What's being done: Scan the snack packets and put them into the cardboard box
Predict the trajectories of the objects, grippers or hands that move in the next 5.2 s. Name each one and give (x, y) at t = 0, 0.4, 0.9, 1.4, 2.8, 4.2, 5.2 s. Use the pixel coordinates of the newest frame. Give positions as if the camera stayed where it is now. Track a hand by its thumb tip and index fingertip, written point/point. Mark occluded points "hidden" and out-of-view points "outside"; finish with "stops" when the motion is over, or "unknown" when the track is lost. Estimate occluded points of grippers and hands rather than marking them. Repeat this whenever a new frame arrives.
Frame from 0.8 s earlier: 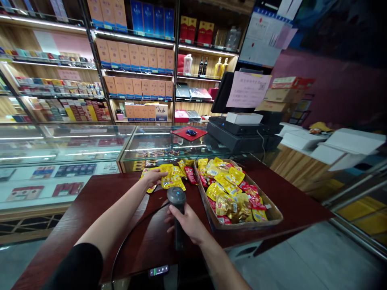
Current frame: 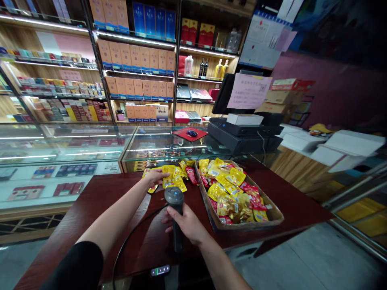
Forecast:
black handheld barcode scanner: (175, 209) (175, 209) (179, 206) (214, 192) (186, 190) (177, 205) (165, 229)
yellow snack packet: (168, 183) (168, 183) (168, 183) (168, 183) hidden (163, 199) (162, 195)
left hand: (172, 174)/(169, 172) (172, 174)/(170, 172) (173, 174)/(170, 173) (202, 175)/(199, 172) unknown
right hand: (169, 208)/(170, 207) (169, 208)/(170, 207) (173, 203)/(173, 201) (208, 184)/(204, 183) (180, 182)/(181, 185) (175, 194)/(170, 196) (157, 228)/(160, 224)

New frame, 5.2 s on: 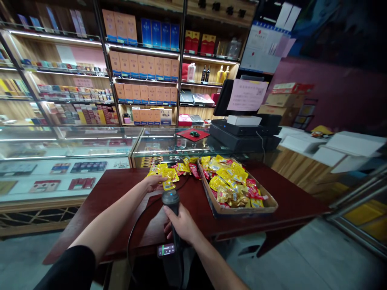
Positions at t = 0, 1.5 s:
black handheld barcode scanner: (172, 209) (196, 186)
yellow snack packet: (168, 185) (180, 177)
left hand: (170, 178)/(165, 177) (181, 173)/(178, 171)
right hand: (166, 206)/(168, 207) (191, 179)/(190, 179)

